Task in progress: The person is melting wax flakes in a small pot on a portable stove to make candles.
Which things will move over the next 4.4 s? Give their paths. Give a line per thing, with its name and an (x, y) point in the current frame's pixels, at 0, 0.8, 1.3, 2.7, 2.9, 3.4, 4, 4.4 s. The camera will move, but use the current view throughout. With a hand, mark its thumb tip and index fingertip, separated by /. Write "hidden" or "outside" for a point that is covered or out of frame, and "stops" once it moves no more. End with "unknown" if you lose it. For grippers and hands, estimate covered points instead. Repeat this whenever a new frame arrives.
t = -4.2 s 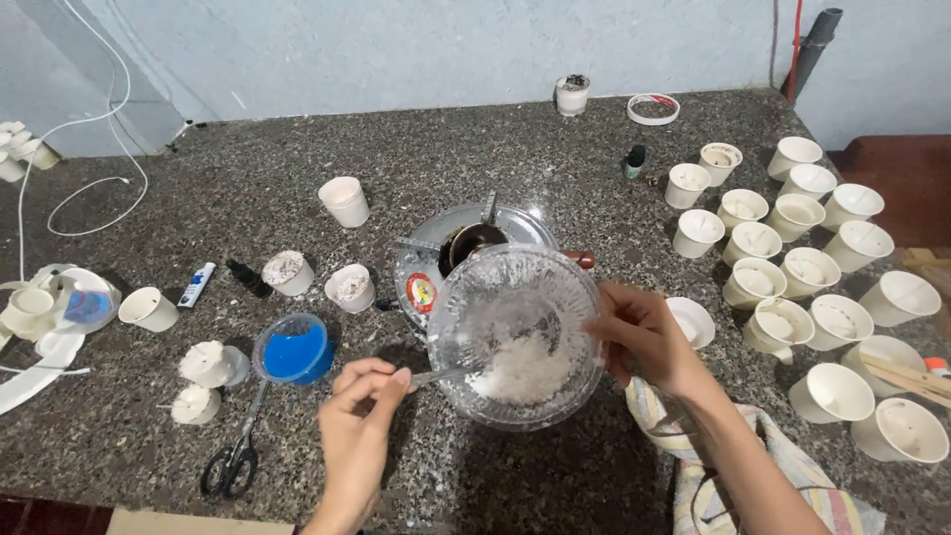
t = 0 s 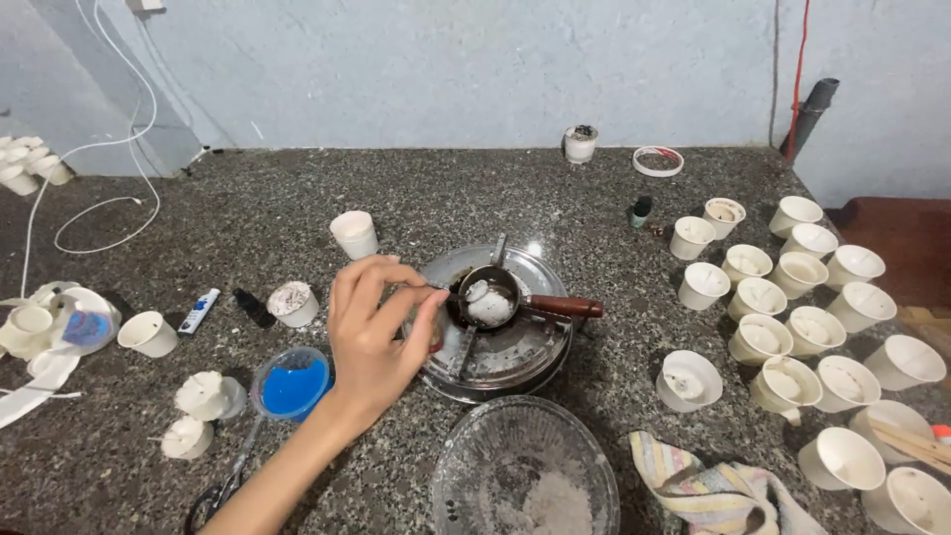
clear plastic bowl of wax flakes: (525, 483) (525, 483) (526, 482) (517, 413) (517, 428) (519, 439) (518, 424) (513, 392)
metal spoon: (443, 294) (448, 384) (443, 430) (468, 379) (468, 364) (441, 283) (429, 319) (480, 436)
left hand: (437, 290)/(431, 301) (411, 369)/(406, 376) (414, 413)/(410, 420) (403, 361)/(411, 371) (399, 346)/(405, 357) (390, 276)/(395, 295) (400, 328)/(396, 330) (467, 457)/(461, 442)

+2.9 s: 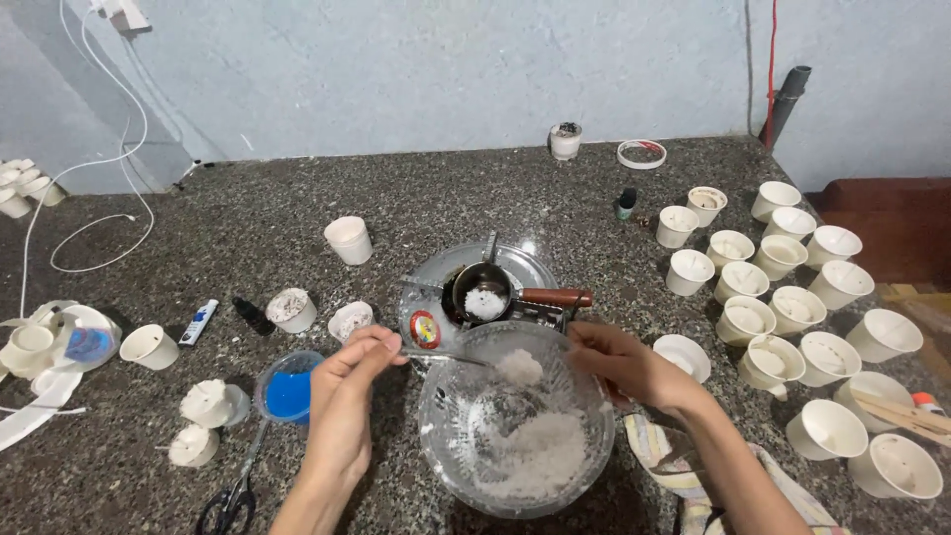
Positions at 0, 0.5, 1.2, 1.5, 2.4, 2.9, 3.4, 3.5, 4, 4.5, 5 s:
clear plastic bowl of wax flakes: (516, 419) (518, 430) (516, 415) (510, 384) (507, 362) (495, 375) (497, 368) (495, 374) (497, 368) (504, 345) (493, 351)
metal spoon: (464, 358) (434, 282) (424, 315) (478, 426) (466, 416) (462, 379) (492, 402) (465, 403) (462, 382) (429, 380) (457, 393)
left hand: (396, 343)/(402, 354) (384, 277)/(390, 295) (396, 325)/(393, 328) (467, 446)/(460, 432) (445, 448)/(432, 433) (451, 412)/(443, 402) (476, 430)/(462, 411) (462, 420)/(446, 403) (444, 412)/(447, 398) (400, 405)/(394, 405) (413, 405)/(424, 414)
right hand: (572, 358)/(587, 375) (578, 364)/(574, 386) (575, 361)/(590, 376) (576, 340)/(580, 355) (581, 334)/(597, 355) (569, 346)/(586, 364) (571, 341)/(589, 360) (569, 341)/(588, 361) (572, 339)/(591, 359) (583, 330)/(596, 356) (564, 341)/(586, 368)

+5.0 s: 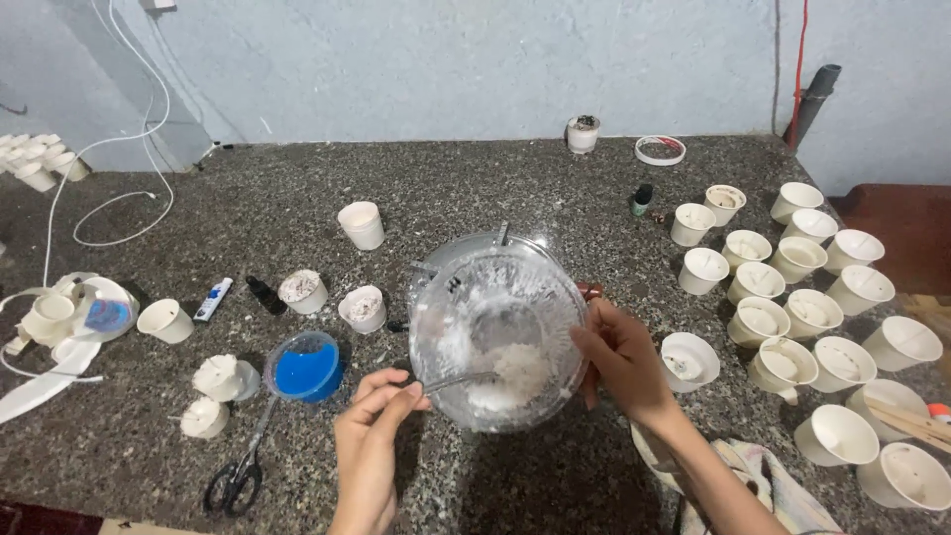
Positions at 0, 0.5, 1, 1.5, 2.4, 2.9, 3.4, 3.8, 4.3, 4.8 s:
clear plastic bowl of wax flakes: (499, 339) (508, 399) (519, 446) (518, 445) (516, 438) (516, 435) (516, 370) (513, 354) (516, 333) (506, 320)
metal spoon: (462, 379) (468, 389) (436, 293) (459, 302) (455, 288) (456, 288) (428, 307) (484, 378) (448, 353) (473, 369)
left hand: (418, 389)/(429, 398) (408, 386)/(417, 400) (384, 299)/(391, 300) (453, 317)/(449, 312) (453, 294)/(446, 293) (453, 296)/(449, 296) (386, 329)/(378, 327) (450, 389)/(450, 377) (426, 375)/(420, 364) (424, 384)/(431, 388)
right hand: (572, 331)/(592, 359) (569, 354)/(583, 370) (561, 391)/(584, 394) (562, 395)/(590, 396) (564, 389)/(593, 392) (565, 387)/(592, 392) (586, 341)/(587, 353) (587, 332)/(608, 351) (597, 323)/(604, 344) (578, 336)/(594, 361)

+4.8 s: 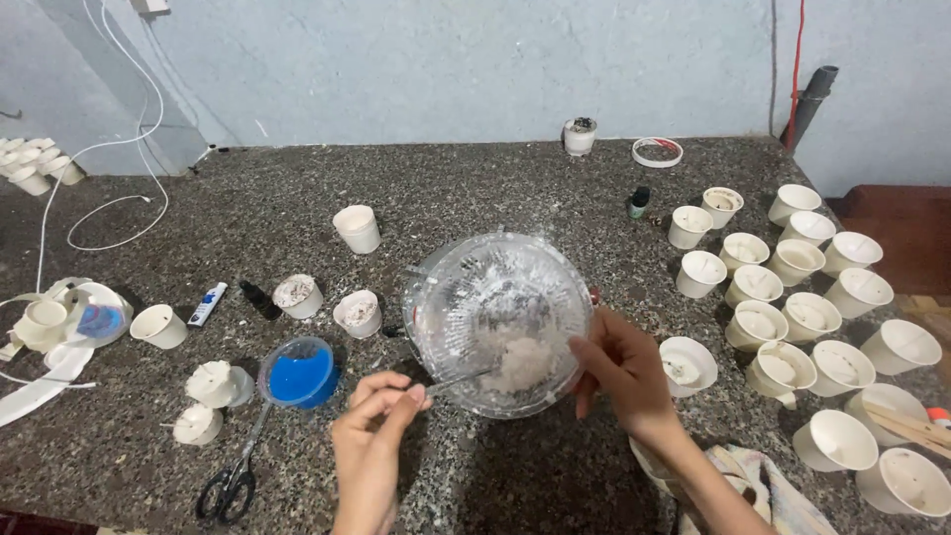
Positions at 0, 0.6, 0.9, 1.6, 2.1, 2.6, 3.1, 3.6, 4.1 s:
clear plastic bowl of wax flakes: (502, 327) (501, 419) (506, 441) (506, 428) (501, 413) (501, 382) (487, 362) (480, 397) (506, 445)
metal spoon: (470, 376) (453, 350) (433, 286) (439, 289) (456, 407) (466, 432) (450, 421) (454, 416) (443, 345)
left hand: (420, 391)/(427, 395) (388, 356)/(396, 358) (392, 293)/(400, 304) (405, 303)/(402, 318) (441, 435)/(437, 419) (414, 458)/(410, 442) (397, 445)/(403, 460) (387, 429)/(398, 433) (369, 352)/(379, 355)
right hand: (575, 342)/(591, 368) (564, 375)/(566, 385) (568, 391)/(579, 406) (569, 380)/(579, 398) (569, 372)/(582, 387) (583, 354)/(590, 375) (562, 359)/(572, 380) (551, 374)/(568, 393) (562, 395)/(584, 400)

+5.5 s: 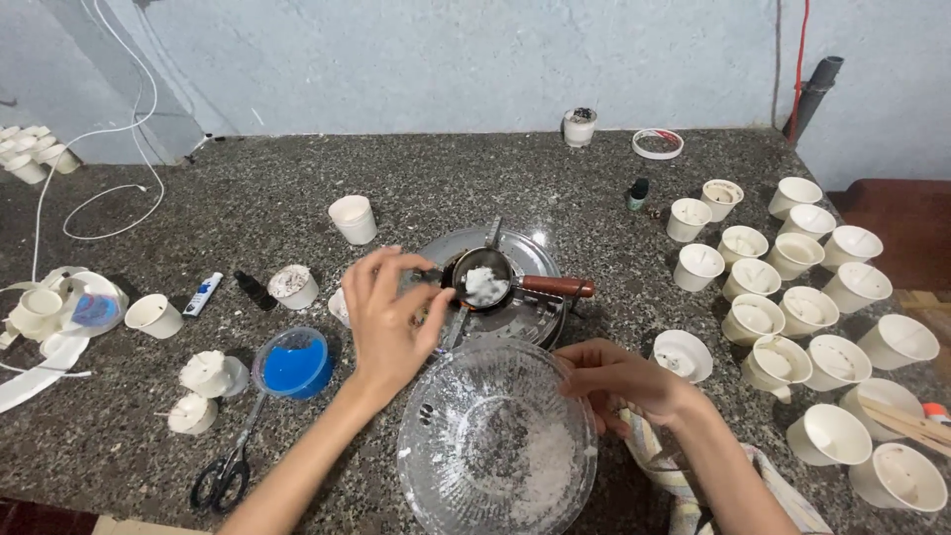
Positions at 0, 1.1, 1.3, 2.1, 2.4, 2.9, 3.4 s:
clear plastic bowl of wax flakes: (496, 441) (503, 464) stops
metal spoon: (453, 287) (448, 282) (450, 284) (442, 277) stops
left hand: (447, 288)/(437, 300) (452, 284)/(446, 284) (454, 286)/(449, 283) (414, 265)/(410, 283) stops
right hand: (560, 390)/(574, 409) (562, 406)/(603, 432) (539, 389)/(551, 401) (548, 410)/(583, 414) (549, 410)/(582, 414) (558, 285)/(571, 269) (529, 292)/(548, 286)

